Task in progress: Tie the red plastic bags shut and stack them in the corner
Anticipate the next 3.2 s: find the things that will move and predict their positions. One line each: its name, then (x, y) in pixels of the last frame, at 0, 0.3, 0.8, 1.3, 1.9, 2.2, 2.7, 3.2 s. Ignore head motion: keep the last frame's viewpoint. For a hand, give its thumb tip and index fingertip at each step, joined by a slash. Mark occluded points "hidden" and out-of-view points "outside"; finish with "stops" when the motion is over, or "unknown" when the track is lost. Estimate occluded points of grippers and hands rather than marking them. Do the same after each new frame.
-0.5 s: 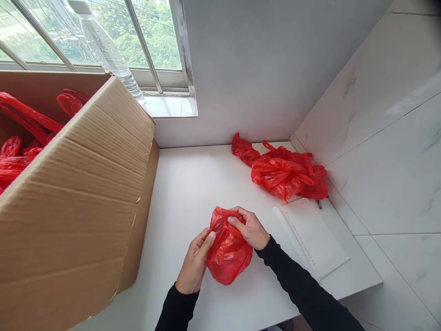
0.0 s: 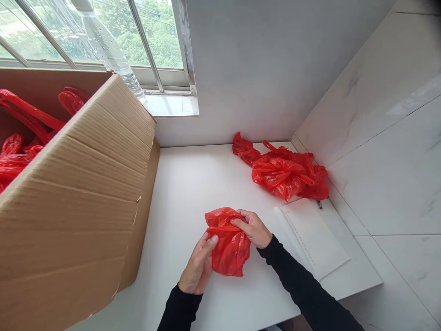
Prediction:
red plastic bag: (227, 242) (217, 236) (217, 223) (212, 226) (216, 228) (218, 231) (224, 229) (216, 223)
left hand: (217, 235)/(222, 226) (215, 231)/(210, 217) (217, 234)/(208, 212) (219, 236)/(211, 216) (218, 238)/(209, 217) (217, 235)/(210, 216) (218, 234)/(191, 219) (220, 235)/(216, 224)
right hand: (229, 218)/(230, 223) (230, 238)/(224, 213) (234, 234)/(228, 217) (237, 219)/(228, 216) (238, 217)/(226, 218) (229, 232)/(226, 217) (232, 226)/(230, 222) (230, 224)/(229, 222)

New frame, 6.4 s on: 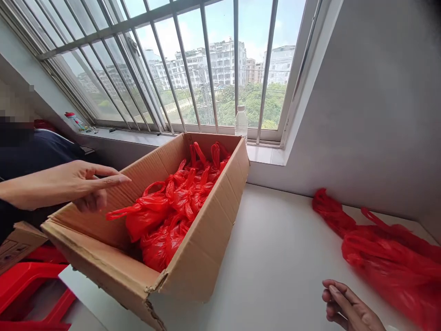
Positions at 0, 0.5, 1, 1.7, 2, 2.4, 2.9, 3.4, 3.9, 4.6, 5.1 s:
red plastic bag with long handle: (332, 212) (332, 212) (326, 208) (315, 306) (305, 291) (313, 312) (315, 319) (314, 311) (310, 304) (311, 305) (312, 295)
right hand: (330, 285)/(321, 283) (332, 230)/(324, 226) (311, 227)/(310, 223) (326, 278)/(319, 269) (362, 280)/(348, 281) (325, 293)/(323, 280) (326, 292)/(317, 291) (328, 295)/(320, 286) (333, 286)/(322, 287) (327, 295)/(314, 283) (329, 299)/(319, 284)

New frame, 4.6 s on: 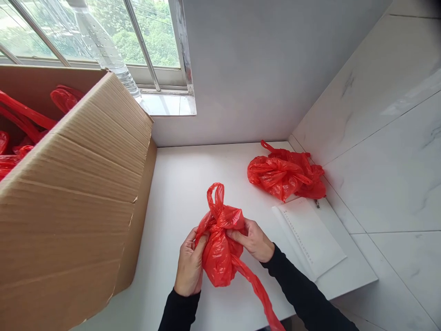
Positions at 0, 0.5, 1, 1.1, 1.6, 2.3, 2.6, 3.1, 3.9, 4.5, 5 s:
red plastic bag with long handle: (220, 245) (221, 236) (227, 232) (229, 231) (231, 229) (223, 228) (230, 236) (220, 229) (213, 222) (220, 228) (219, 229)
left hand: (211, 232)/(209, 218) (217, 237)/(208, 215) (223, 241)/(219, 216) (225, 243)/(220, 214) (212, 232)/(208, 218) (224, 242)/(217, 221) (207, 231)/(201, 216) (205, 229)/(207, 215) (216, 231)/(198, 210) (208, 229)/(203, 215) (194, 226)/(197, 219)
right hand: (229, 230)/(223, 225) (232, 231)/(228, 222) (233, 233)/(228, 222) (235, 227)/(229, 221) (237, 219)/(232, 217) (224, 239)/(222, 211) (240, 215)/(228, 218) (233, 234)/(225, 227) (229, 230)/(229, 232) (229, 228)/(225, 229) (232, 233)/(229, 215)

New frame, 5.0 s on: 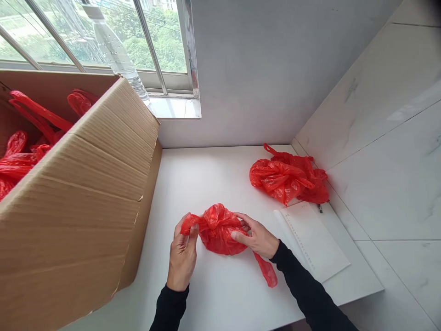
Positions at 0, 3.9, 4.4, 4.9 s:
red plastic bag: (284, 180) (272, 177) (253, 223) (236, 246)
right hand: (233, 234)/(231, 216) (280, 183)/(278, 171) (262, 206)/(254, 202) (253, 233)/(248, 218)

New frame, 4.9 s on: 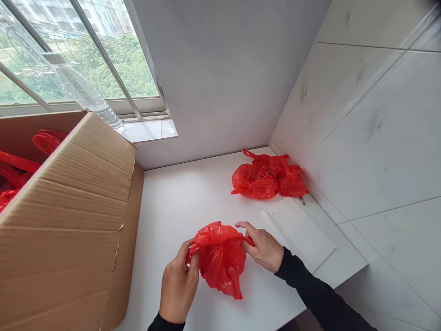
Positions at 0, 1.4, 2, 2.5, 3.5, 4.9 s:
red plastic bag: (221, 257) (203, 260) (213, 262) (208, 248) (212, 253) (213, 244)
left hand: (196, 251)/(200, 245) (188, 253)/(203, 242) (206, 249)/(206, 239) (196, 250)/(201, 239) (200, 246)/(207, 241) (207, 251)/(208, 239)
right hand: (241, 241)/(236, 227) (218, 246)/(208, 238) (214, 247)/(208, 231) (217, 233)/(212, 225) (213, 247)/(211, 243) (218, 251)/(219, 232)

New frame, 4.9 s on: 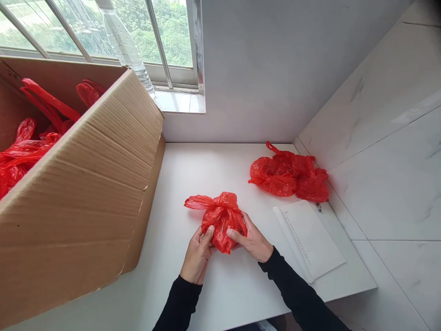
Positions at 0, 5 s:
red plastic bag: (272, 177) (224, 242)
right hand: (229, 230)/(230, 213) (235, 215)/(234, 202)

